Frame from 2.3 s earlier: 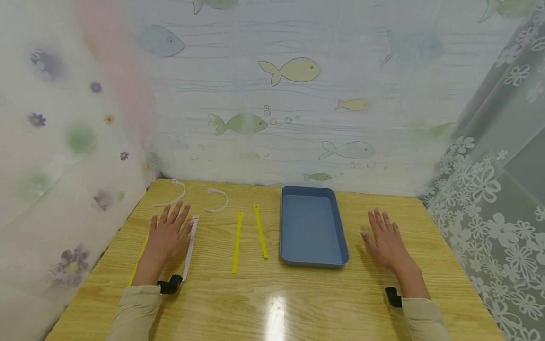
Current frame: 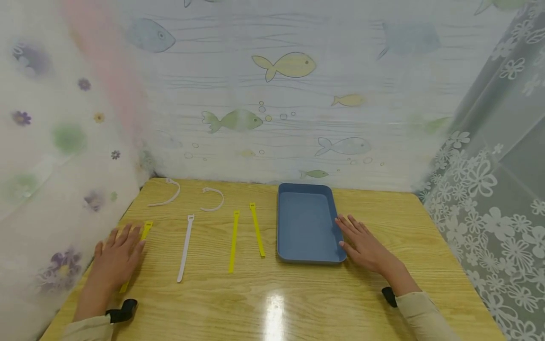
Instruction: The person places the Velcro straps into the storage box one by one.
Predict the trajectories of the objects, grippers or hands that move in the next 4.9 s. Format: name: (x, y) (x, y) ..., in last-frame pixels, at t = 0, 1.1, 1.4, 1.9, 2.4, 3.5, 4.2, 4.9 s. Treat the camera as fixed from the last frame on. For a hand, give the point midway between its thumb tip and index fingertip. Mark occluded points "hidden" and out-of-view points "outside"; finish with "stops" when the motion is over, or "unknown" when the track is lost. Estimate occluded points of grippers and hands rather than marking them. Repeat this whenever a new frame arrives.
left hand: (140, 233) (138, 240) (139, 241) (136, 242) (131, 243) (134, 256) (136, 256) (132, 253)

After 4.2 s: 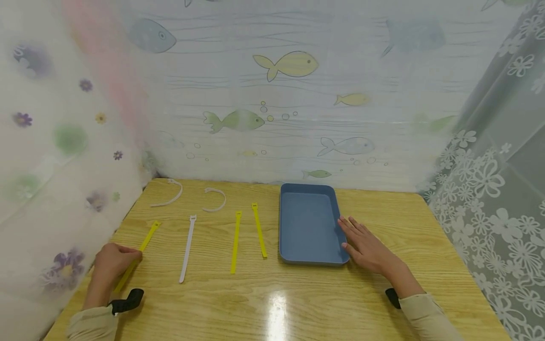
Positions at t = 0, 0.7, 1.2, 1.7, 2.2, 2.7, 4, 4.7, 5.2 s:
yellow Velcro strap: (138, 256) (133, 257) (131, 257) (131, 254) (132, 252) (138, 245) (161, 242) (174, 241) (183, 237)

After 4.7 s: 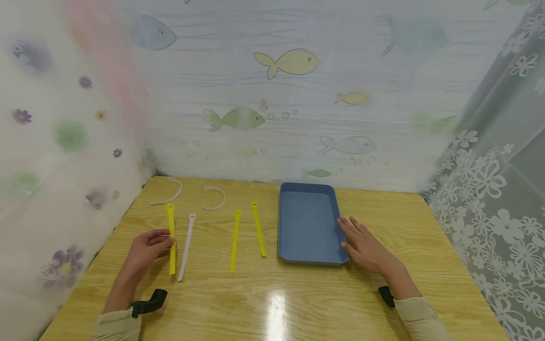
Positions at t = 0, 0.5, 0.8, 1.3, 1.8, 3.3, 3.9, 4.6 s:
yellow Velcro strap: (173, 240) (182, 235) (189, 232) (203, 228) (212, 227) (238, 229) (252, 225) (263, 222)
left hand: (171, 234) (181, 231) (187, 229) (201, 225) (210, 226) (237, 226) (250, 223) (262, 222)

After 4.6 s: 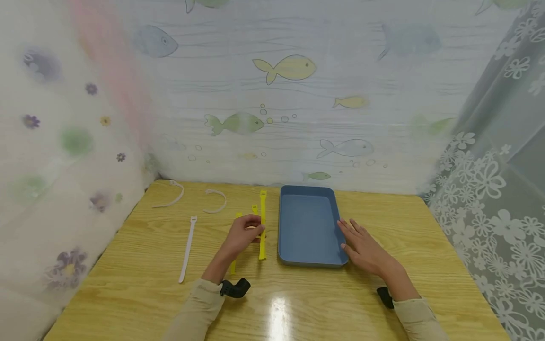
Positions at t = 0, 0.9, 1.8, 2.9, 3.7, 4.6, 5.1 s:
yellow Velcro strap: (263, 224) (282, 221) (294, 217) (299, 215) (305, 212) (307, 221) (307, 225)
left hand: (262, 224) (281, 219) (293, 217) (298, 216) (303, 214) (303, 217) (298, 218)

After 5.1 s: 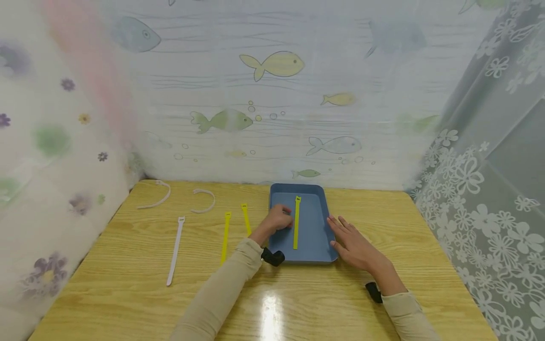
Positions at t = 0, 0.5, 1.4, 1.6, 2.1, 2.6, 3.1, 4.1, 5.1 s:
left hand: (288, 216) (293, 214) (277, 210) (270, 211) (240, 214) (219, 218) (202, 222) (172, 233) (170, 242)

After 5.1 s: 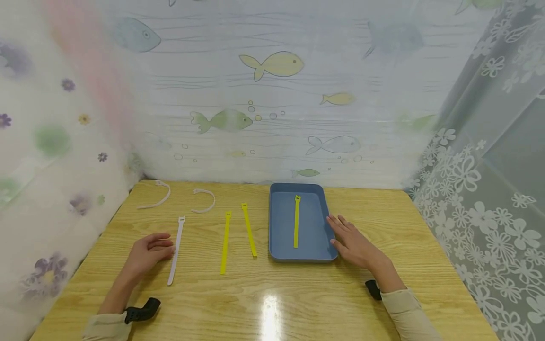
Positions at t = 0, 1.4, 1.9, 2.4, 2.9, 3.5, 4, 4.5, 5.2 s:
straight white Velcro strap: (176, 250) (176, 250) (176, 248) (178, 244) (189, 240) (197, 239) (208, 236) (220, 231) (241, 228)
left hand: (171, 241) (173, 248) (174, 247) (178, 241) (189, 235) (196, 232) (207, 229) (218, 226) (239, 224)

